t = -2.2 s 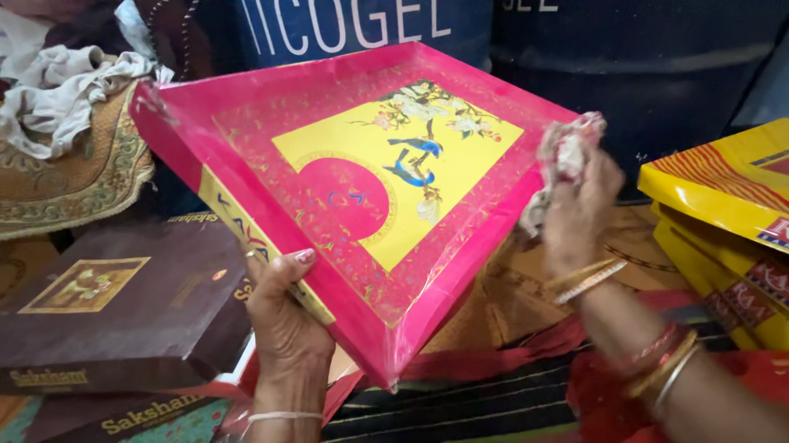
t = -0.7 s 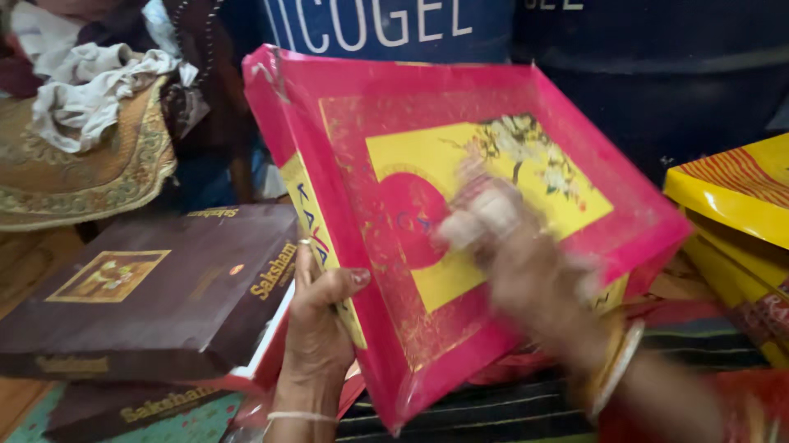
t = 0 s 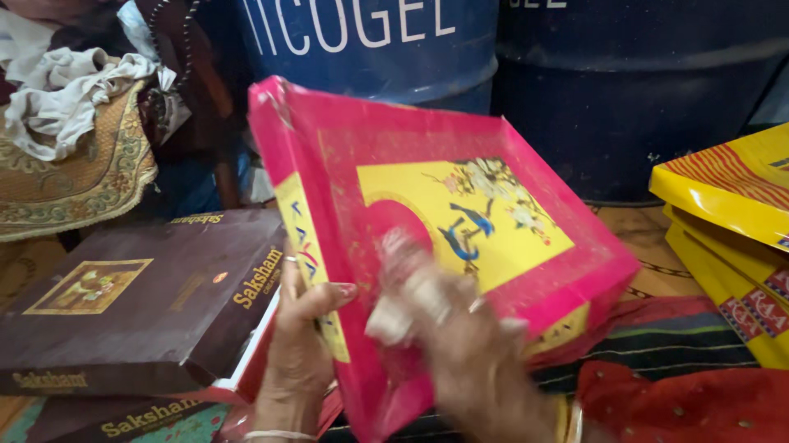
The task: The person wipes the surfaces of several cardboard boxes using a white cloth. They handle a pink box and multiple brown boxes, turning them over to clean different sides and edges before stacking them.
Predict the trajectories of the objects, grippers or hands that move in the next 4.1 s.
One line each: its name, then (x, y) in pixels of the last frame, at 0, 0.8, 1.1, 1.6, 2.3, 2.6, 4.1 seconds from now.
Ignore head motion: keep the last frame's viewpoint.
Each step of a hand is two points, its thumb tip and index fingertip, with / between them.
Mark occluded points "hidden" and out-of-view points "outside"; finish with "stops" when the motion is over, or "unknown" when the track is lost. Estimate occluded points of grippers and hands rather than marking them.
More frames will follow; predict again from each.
pink box with yellow bird picture: (438, 240) (474, 286) (458, 280) (457, 291) (449, 277) (477, 274) (438, 264)
white cloth with pink spots: (404, 289) (371, 165) (526, 197) (495, 273) (552, 302) (370, 231) (523, 247)
left hand: (340, 293)/(325, 224) (364, 300)/(363, 242) (359, 294)/(350, 236) (370, 299)/(358, 259) (372, 293)/(354, 247) (372, 294)/(360, 237) (345, 297)/(334, 238)
right hand: (439, 302)/(431, 267) (398, 190)/(365, 150) (527, 219)/(527, 178) (501, 312)/(487, 258) (555, 324)/(534, 277) (395, 273)/(373, 217) (539, 270)/(515, 242)

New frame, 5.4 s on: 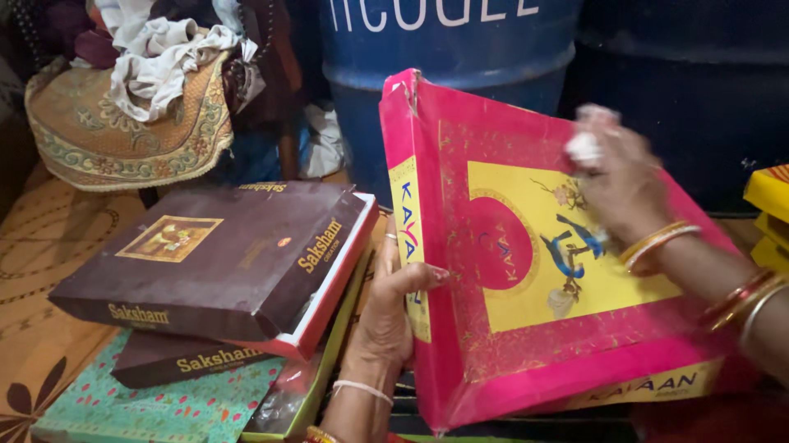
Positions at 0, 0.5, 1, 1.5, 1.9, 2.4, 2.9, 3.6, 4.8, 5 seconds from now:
pink box with yellow bird picture: (549, 252) (571, 256) (545, 220) (480, 186) (485, 192) (556, 233) (570, 311) (669, 362) stops
white cloth with pink spots: (589, 139) (461, 117) (508, 171) (642, 176) (543, 291) (475, 232) (613, 274) (582, 287) (629, 270) (707, 200)
brown Saksham box lid: (212, 255) (212, 255) (212, 255) (212, 255) (212, 255) (212, 255) (212, 255) (159, 291) (359, 267) (471, 278)
left hand: (427, 275)/(426, 217) (422, 273)/(421, 215) (392, 263)/(389, 187) (382, 254)/(367, 177) (382, 254)/(371, 175) (442, 265)/(431, 216) (461, 301)/(454, 273) (190, 300)/(124, 317) (183, 357)/(157, 300) (327, 282)/(331, 253)
right hand: (586, 182)/(586, 135) (462, 162)/(459, 105) (522, 200)/(508, 163) (660, 210)/(628, 164) (554, 329)/(528, 263) (512, 274)/(473, 214) (612, 283)/(603, 254) (580, 287)/(572, 271) (620, 278)/(617, 238) (662, 241)/(652, 191)

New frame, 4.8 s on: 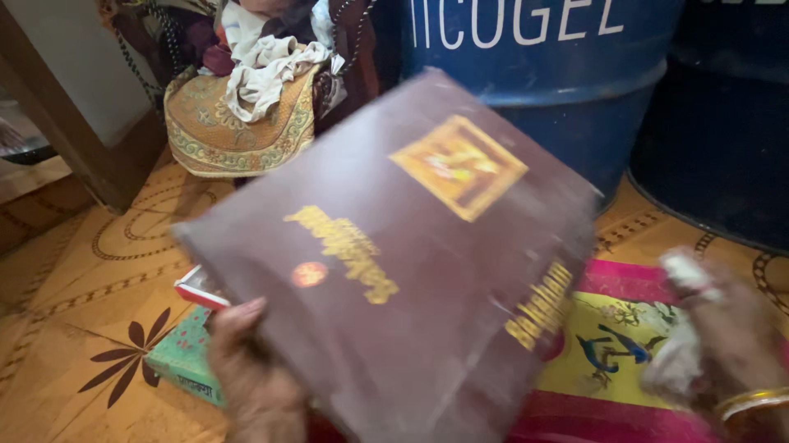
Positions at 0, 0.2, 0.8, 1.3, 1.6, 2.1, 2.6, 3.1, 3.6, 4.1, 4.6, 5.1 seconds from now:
white cloth with pink spots: (684, 302) (769, 235) (598, 252) (479, 179) (430, 194) (479, 163) (557, 175) (562, 285) (531, 313) (500, 276) (533, 305) (524, 174)
brown Saksham box lid: (401, 258) (496, 282) (518, 283) (510, 287) (503, 288) (502, 290) (496, 284) (497, 293) (533, 277) (559, 278) (539, 249) (506, 263)
left hand: (260, 306)/(246, 262) (373, 267)/(380, 245) (440, 275)/(433, 237) (441, 285)/(439, 248) (438, 287)/(436, 249) (435, 292)/(437, 254) (428, 282)/(424, 241) (410, 247)/(416, 233) (410, 245)/(440, 244) (428, 249)/(460, 240) (370, 213)/(441, 199) (470, 265)/(474, 209)
right hand: (672, 309)/(675, 267) (714, 273)/(708, 220) (579, 244)/(574, 208) (503, 202)/(471, 166) (476, 214)/(430, 169) (497, 176)/(464, 148) (543, 183)/(542, 155) (584, 316)/(550, 263) (548, 351)/(521, 295) (542, 318)/(508, 259) (549, 311)/(512, 293) (542, 194)/(519, 145)

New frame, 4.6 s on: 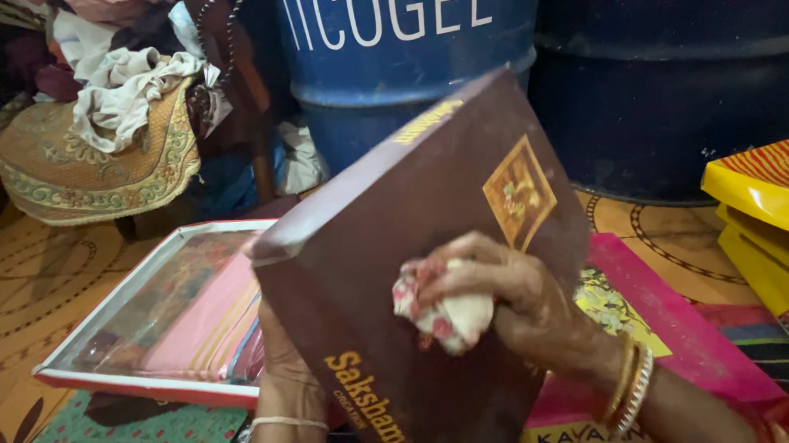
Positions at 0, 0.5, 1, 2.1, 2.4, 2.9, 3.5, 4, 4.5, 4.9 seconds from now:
white cloth with pink spots: (444, 305) (409, 177) (407, 161) (556, 139) (427, 268) (435, 230) (421, 216) (469, 230) (548, 261) (514, 317)
brown Saksham box lid: (425, 258) (408, 280) (400, 261) (417, 272) (439, 315) (443, 311) (449, 313) (440, 317) (433, 312) (429, 281)
left hand: (254, 243)/(335, 212) (374, 279)/(371, 217) (339, 300)/(345, 233) (288, 291)/(284, 238) (306, 276)/(314, 262) (341, 281)/(335, 262) (341, 295)/(335, 273) (338, 296)/(332, 268) (352, 286)/(344, 258) (352, 274)/(342, 243)
right hand: (461, 307)/(420, 298) (431, 194)/(396, 148) (438, 165)/(378, 131) (556, 141)/(564, 109) (431, 290)/(424, 260) (441, 228)/(437, 198) (424, 222)/(413, 199) (466, 246)/(457, 220) (554, 282)/(531, 251) (533, 332)/(496, 301)

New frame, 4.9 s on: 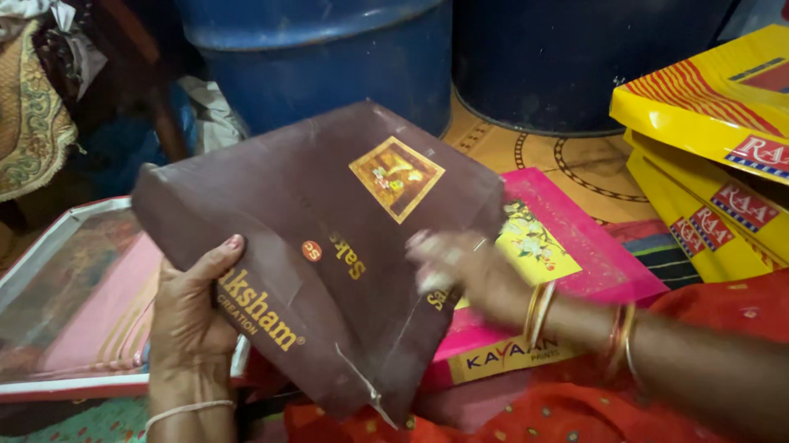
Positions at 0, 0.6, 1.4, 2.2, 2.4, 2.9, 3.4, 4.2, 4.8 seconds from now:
white cloth with pink spots: (432, 265) (452, 221) (466, 157) (334, 75) (257, 168) (369, 226) (444, 218) (345, 238) (268, 193)
brown Saksham box lid: (333, 240) (345, 229) (339, 216) (350, 255) (347, 255) (347, 260) (348, 242) (370, 239) (389, 257)
left hand: (237, 245)/(222, 210) (257, 242)/(241, 200) (258, 267)/(242, 215) (261, 271)/(248, 218) (256, 260)/(241, 215) (260, 254)/(249, 215) (249, 231)/(250, 210) (244, 237)/(265, 214) (287, 262)/(263, 212)
right hand: (452, 276)/(412, 251) (467, 216)/(439, 198) (463, 159)/(462, 132) (331, 87)/(320, 68) (314, 190)/(256, 153) (395, 259)/(366, 198) (460, 245)/(441, 191) (380, 257)/(341, 214) (331, 210)/(268, 166)

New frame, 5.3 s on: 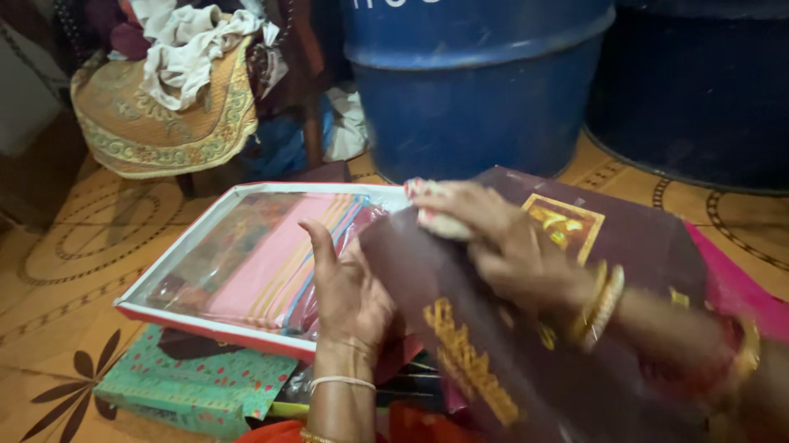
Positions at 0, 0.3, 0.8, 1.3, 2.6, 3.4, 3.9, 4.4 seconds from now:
white cloth with pink spots: (438, 212) (443, 215) (448, 208) (629, 96) (563, 241) (415, 86) (393, 165) (364, 171)
brown Saksham box lid: (542, 308) (541, 319) (539, 314) (512, 151) (549, 301) (492, 196) (466, 223) (525, 291)
left hand: (316, 221)/(390, 216) (407, 262)/(427, 235) (413, 264)/(397, 240) (437, 255)/(404, 184) (464, 268)/(462, 245) (401, 235)/(393, 183) (408, 250)/(391, 207) (430, 261)/(423, 219)
right hand: (459, 227)/(410, 213) (468, 216)/(428, 202) (471, 221)/(435, 195) (630, 112)/(615, 69) (583, 270)/(558, 220) (479, 116)/(417, 68) (419, 181)/(374, 149) (390, 191)/(352, 178)

